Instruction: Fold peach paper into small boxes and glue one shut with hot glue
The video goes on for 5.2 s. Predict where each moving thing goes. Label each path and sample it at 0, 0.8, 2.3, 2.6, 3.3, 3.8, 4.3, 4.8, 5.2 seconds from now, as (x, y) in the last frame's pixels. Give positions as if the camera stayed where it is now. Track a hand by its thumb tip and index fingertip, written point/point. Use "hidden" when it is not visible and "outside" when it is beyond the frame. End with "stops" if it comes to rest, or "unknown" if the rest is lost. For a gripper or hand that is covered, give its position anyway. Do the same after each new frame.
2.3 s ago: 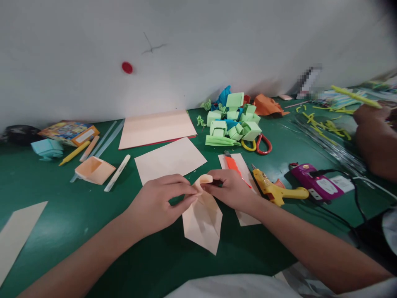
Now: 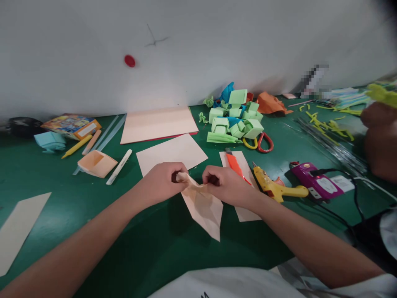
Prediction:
folded peach paper: (203, 205) (205, 207) (199, 211) (196, 196) (204, 214) (205, 230) (191, 201) (180, 213) (189, 180)
left hand: (187, 182)/(184, 184) (199, 179)/(196, 178) (191, 183)/(191, 180) (178, 180)/(175, 152) (184, 214)/(181, 209) (184, 205)/(195, 190) (180, 195)/(180, 181) (186, 183)/(173, 195) (179, 170)/(177, 166)
right hand: (208, 187)/(207, 187) (198, 185)/(196, 173) (198, 186)/(193, 182) (207, 179)/(202, 151) (204, 181)/(196, 182) (198, 198)/(192, 191) (209, 183)/(199, 167) (198, 184)/(191, 158) (201, 173)/(199, 171)

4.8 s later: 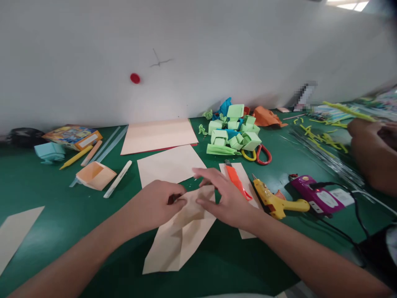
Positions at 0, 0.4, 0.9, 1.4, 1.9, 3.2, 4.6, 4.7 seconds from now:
folded peach paper: (181, 229) (191, 193) (194, 201) (195, 215) (188, 224) (190, 234) (207, 224) (207, 224)
left hand: (187, 196)/(175, 209) (181, 182)/(178, 178) (182, 182)/(179, 192) (185, 187)/(182, 194) (188, 187)/(173, 200) (190, 193)/(182, 199) (193, 199)/(192, 198) (193, 200)/(192, 197)
right hand: (200, 198)/(193, 171) (203, 186)/(201, 183) (205, 185)/(203, 186) (202, 191)/(198, 188) (197, 199)/(196, 199) (193, 209)/(190, 214) (203, 198)/(210, 206) (203, 198)/(205, 203)

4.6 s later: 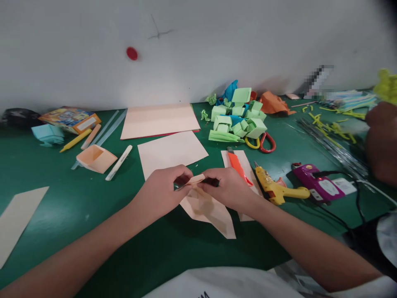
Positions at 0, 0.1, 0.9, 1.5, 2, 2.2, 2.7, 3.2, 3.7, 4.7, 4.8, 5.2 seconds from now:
folded peach paper: (206, 208) (206, 208) (210, 208) (208, 213) (208, 200) (208, 199) (205, 201) (210, 202) (205, 211) (210, 213) (206, 211) (206, 211)
left hand: (193, 184)/(192, 183) (193, 184)/(192, 182) (195, 186)/(192, 186) (196, 187)/(194, 179) (193, 183)/(188, 177) (192, 183)/(188, 175) (189, 181)/(186, 170) (194, 178)/(193, 176) (198, 178)/(186, 191) (194, 187)/(194, 190) (194, 185)/(191, 188) (197, 187)/(195, 190)
right hand: (203, 184)/(209, 191) (203, 184)/(204, 188) (204, 186)/(215, 191) (204, 185)/(216, 191) (205, 175)/(220, 184) (206, 174)/(220, 184) (207, 175)/(217, 183) (204, 177)/(216, 185) (205, 182)/(213, 188) stops

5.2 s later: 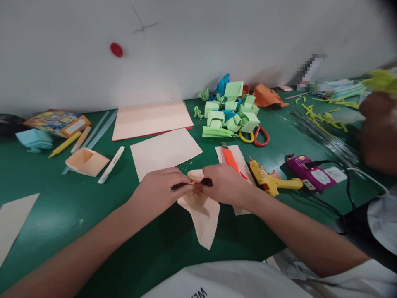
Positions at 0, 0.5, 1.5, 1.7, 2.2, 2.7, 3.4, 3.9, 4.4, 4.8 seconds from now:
folded peach paper: (201, 209) (202, 210) (199, 213) (199, 210) (199, 209) (200, 209) (205, 217) (208, 217) (207, 219) (204, 219)
right hand: (199, 183)/(210, 186) (199, 183)/(207, 188) (200, 184)/(204, 189) (199, 181)/(207, 188) (203, 182)/(205, 188) (203, 182)/(206, 182) (206, 187)/(201, 189) (201, 189)/(204, 187) (206, 187)/(205, 190) (205, 188)/(206, 192)

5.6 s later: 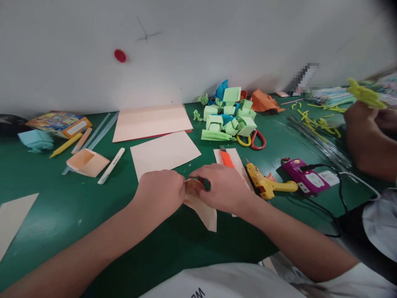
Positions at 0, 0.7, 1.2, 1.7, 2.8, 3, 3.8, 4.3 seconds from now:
folded peach paper: (202, 207) (189, 188) (177, 190) (175, 195) (174, 203) (178, 199) (173, 190) (171, 194)
left hand: (183, 183)/(175, 195) (178, 182)/(182, 177) (164, 191)/(167, 183) (164, 201)/(150, 220) (172, 203)/(158, 233) (174, 203)/(163, 227) (162, 192)/(157, 177) (164, 197)/(153, 175)
right hand: (197, 185)/(192, 182) (198, 180)/(188, 179) (187, 197)/(186, 197) (188, 192)/(183, 195) (187, 199)/(175, 196) (184, 201)/(175, 200) (189, 191)/(180, 180) (188, 187)/(181, 190)

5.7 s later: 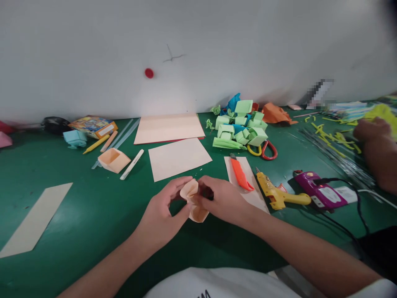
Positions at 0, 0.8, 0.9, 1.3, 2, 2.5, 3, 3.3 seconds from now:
folded peach paper: (195, 202) (196, 195) (196, 196) (199, 200) (201, 201) (203, 201) (202, 196) (202, 195)
left hand: (193, 203)/(192, 180) (190, 195)/(182, 190) (188, 194)/(184, 191) (190, 198)/(194, 199) (198, 194)/(189, 196) (199, 195)/(194, 195) (197, 193)/(190, 196) (198, 190)/(192, 190)
right hand: (197, 198)/(200, 194) (199, 189)/(209, 196) (200, 190)/(209, 196) (201, 195)/(208, 199) (204, 199)/(202, 196) (204, 201)/(204, 197) (202, 194)/(207, 193) (203, 195)/(203, 192)

